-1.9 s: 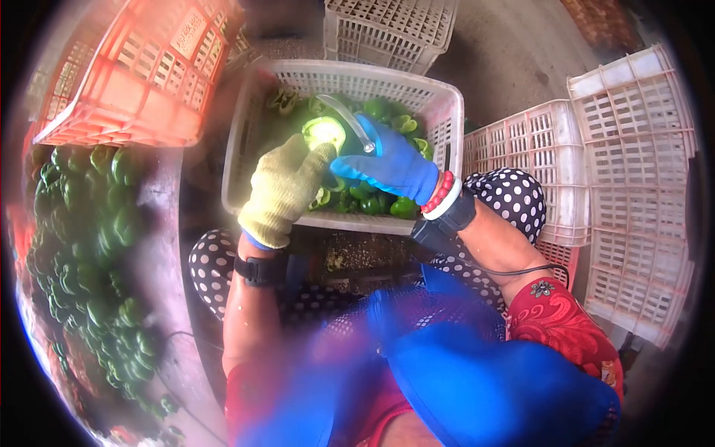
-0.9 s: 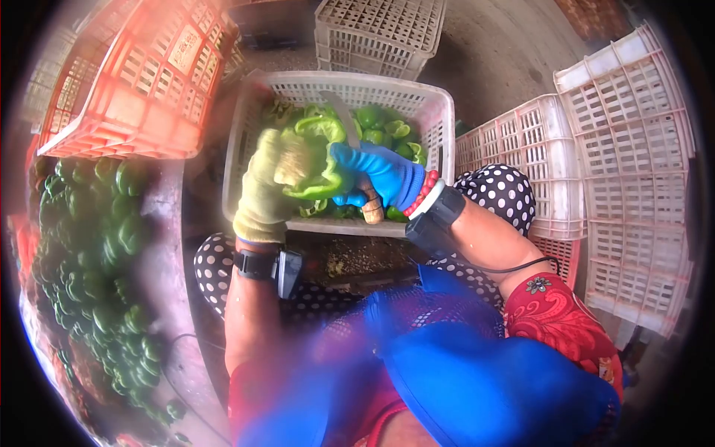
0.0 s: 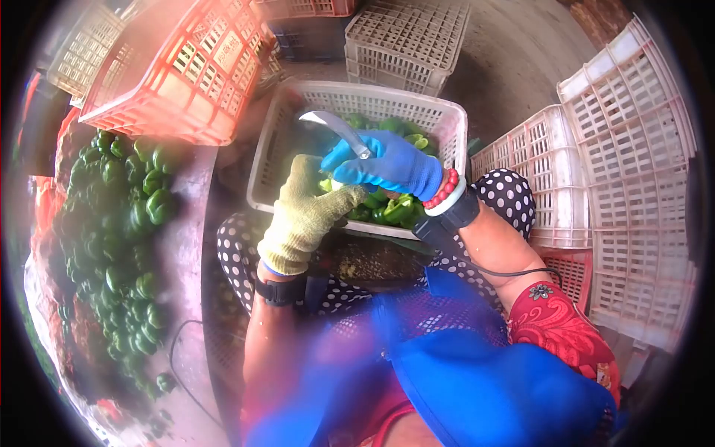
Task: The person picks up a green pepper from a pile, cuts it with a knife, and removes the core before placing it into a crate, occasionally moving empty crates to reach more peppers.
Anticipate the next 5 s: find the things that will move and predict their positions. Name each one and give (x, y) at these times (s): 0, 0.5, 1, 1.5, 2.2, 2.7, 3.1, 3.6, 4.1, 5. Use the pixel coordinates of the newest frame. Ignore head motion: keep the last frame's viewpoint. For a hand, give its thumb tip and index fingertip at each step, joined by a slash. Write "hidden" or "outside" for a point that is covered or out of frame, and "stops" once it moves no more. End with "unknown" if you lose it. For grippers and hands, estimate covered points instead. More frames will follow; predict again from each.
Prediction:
curved knife with wooden handle: (360, 149) (349, 164) (375, 164) (389, 135) (365, 145) (380, 167) (440, 84) (468, 87) (462, 94) (436, 103)
green bell pepper: (335, 182) (338, 210) hidden hidden hidden hidden hidden hidden hidden hidden
left hand: (356, 191)/(331, 168) (352, 215)/(331, 198) (217, 303)/(201, 299) (341, 201)/(337, 187) (326, 143)/(341, 143) (298, 133)/(315, 143) (297, 191)/(272, 174) (433, 200)/(433, 202) (428, 224)/(423, 216) (354, 199)/(345, 185)
right hand: (339, 173)/(326, 163) (327, 183)/(330, 199) (380, 188)/(390, 180) (376, 139)/(391, 147) (340, 150)/(330, 124) (356, 135)/(336, 141) (419, 92)/(417, 97) (448, 86)/(446, 90) (445, 95)/(441, 89) (422, 105)/(423, 96)

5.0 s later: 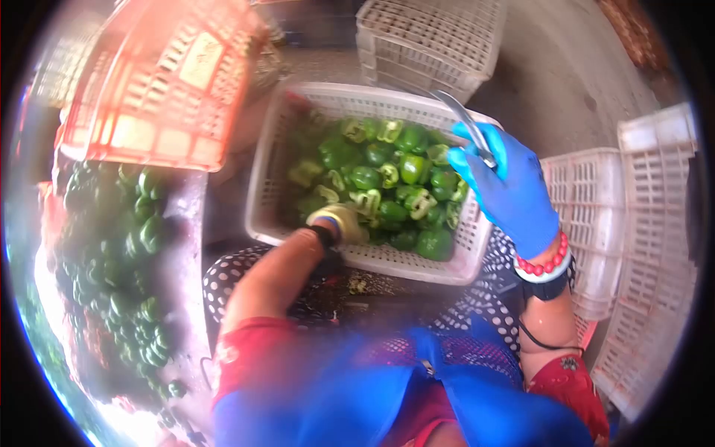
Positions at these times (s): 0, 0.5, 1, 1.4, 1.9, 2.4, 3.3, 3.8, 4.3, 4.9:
curved knife with wooden handle: (483, 150) (469, 140) (392, 178) (344, 220) (361, 206) (355, 210) (370, 206) (392, 206) (387, 198) (404, 202)
green bell pepper: (153, 235) (153, 235) (157, 231) (209, 217) (328, 196) (326, 194) (347, 186) (291, 179) (348, 206) (278, 204)
left hand: (367, 226)/(357, 205) (178, 182)/(177, 194) (164, 233)/(145, 233) (179, 243)/(201, 220) (333, 219)/(347, 190) (332, 219)/(336, 188) (364, 214)/(340, 183) (291, 209)/(305, 162) (354, 236)/(341, 184) (228, 216)/(268, 157)
right hand: (464, 153)/(465, 135) (476, 103)/(442, 99) (375, 165)/(366, 172) (329, 235)/(329, 200) (370, 214)/(366, 152) (366, 215)/(370, 150) (381, 215)/(392, 159) (386, 206)/(382, 188) (352, 247)/(341, 155) (414, 167)/(358, 184)

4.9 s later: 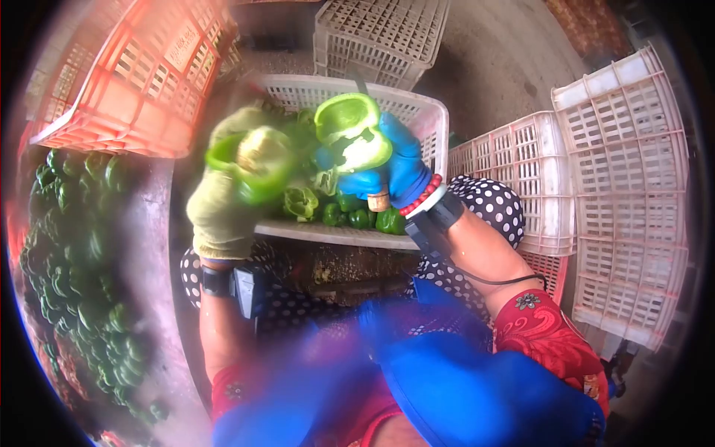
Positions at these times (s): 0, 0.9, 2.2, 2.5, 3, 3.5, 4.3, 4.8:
curved knife with wooden handle: (370, 145) (358, 146) (352, 142) (341, 144) (339, 166) (345, 138) (341, 147) (346, 144)
green bell pepper: (257, 160) (328, 171) (326, 145) (315, 147) (313, 163) (314, 141) (321, 163) (316, 158)
left hand: (219, 157)/(249, 118) (330, 184)/(317, 151) (314, 159)/(304, 116) (307, 154)/(298, 128) (313, 142)/(314, 133) (304, 137)/(297, 128) (319, 162)/(309, 167) (322, 154)/(319, 164)
right hand: (377, 114)/(330, 136) (332, 166)/(322, 136) (331, 144)/(322, 128) (322, 139)/(318, 148) (324, 141)/(315, 164) (312, 150)/(299, 135) (321, 152)/(309, 161) (325, 154)/(310, 158)

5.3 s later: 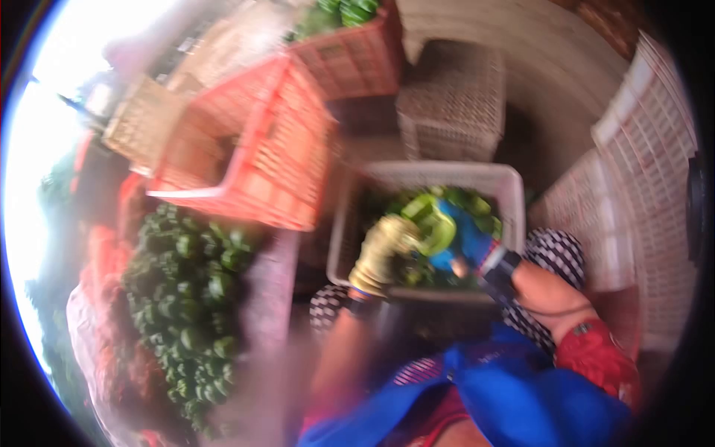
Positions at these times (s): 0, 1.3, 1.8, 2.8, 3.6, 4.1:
curved knife with wooden handle: (449, 240) (430, 224) (412, 234) (431, 232) (441, 237) (456, 202)
green bell pepper: (246, 237) (241, 237) (380, 244) (413, 223) (422, 229) (413, 231)
left hand: (407, 230)/(413, 234) (253, 228)/(239, 235) (384, 260)/(386, 230) (414, 231)/(414, 215) (411, 241)/(416, 226) (427, 243)/(415, 230)
right hand: (442, 198)/(424, 229) (420, 215)/(409, 226) (404, 247)/(384, 213) (424, 243)/(423, 213) (447, 247)/(448, 231) (438, 204)/(437, 207)

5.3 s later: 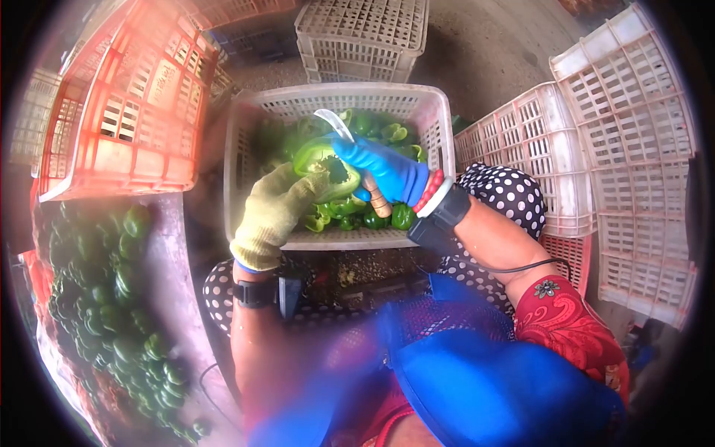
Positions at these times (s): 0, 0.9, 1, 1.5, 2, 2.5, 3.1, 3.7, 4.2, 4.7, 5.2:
curved knife with wooden handle: (355, 156) (342, 144) (356, 178) (330, 197) (330, 192) (319, 178) (332, 178) (331, 170) (344, 178) (353, 149) (347, 193)
green bell pepper: (137, 220) (137, 220) (137, 220) (129, 217) (133, 210) (287, 188) (297, 166) (308, 167) (300, 177) (314, 145) (313, 177)
left hand: (317, 175)/(318, 166) (171, 274)/(206, 274) (176, 339)/(197, 335) (139, 213)/(122, 227) (139, 208)/(133, 222) (294, 221)/(265, 188) (307, 173)/(309, 162) (324, 178)/(306, 169) (309, 182)/(314, 170) (320, 173)/(296, 161) (315, 193)/(324, 188)
right hand: (334, 145)/(317, 152) (323, 156)/(344, 143) (318, 163)/(329, 164) (312, 179)/(300, 185) (310, 191)/(301, 197) (293, 177)/(286, 182) (330, 179)/(317, 131) (329, 190)/(323, 185) (346, 195)/(353, 192) (330, 133)/(320, 147) (315, 187)/(299, 146)

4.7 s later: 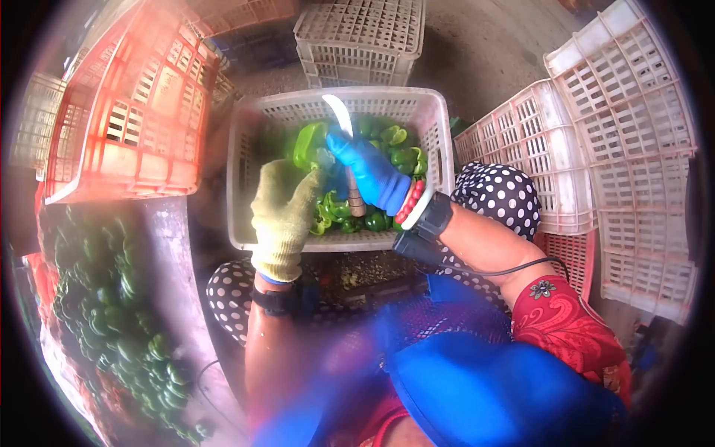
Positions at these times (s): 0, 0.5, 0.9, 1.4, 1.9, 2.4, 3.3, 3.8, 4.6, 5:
curved knife with wooden handle: (349, 151) (342, 194) (317, 204) (323, 195) (342, 185) (342, 188) (353, 189) (348, 175) (419, 102) (469, 89)
green bell pepper: (312, 149) (310, 179) (301, 187) (297, 182) (308, 168) (306, 168) (312, 166) (318, 139) hidden hidden
left hand: (316, 175)/(294, 164) (311, 194)/(321, 189) (303, 211)/(322, 206) (302, 182)/(308, 182) (312, 182)/(314, 177) (318, 180)/(318, 177) (327, 185)/(322, 188) (312, 161)/(300, 150) (221, 272)/(194, 242) (375, 207)/(376, 192)
right hand: (326, 136)/(316, 149) (311, 188)/(296, 150) (302, 216)/(288, 182) (298, 193)/(293, 156) (320, 155)/(314, 176) (319, 153)/(317, 183) (325, 151)/(336, 180) (343, 130)/(326, 152) (393, 71)/(378, 87) (455, 50)/(434, 58)

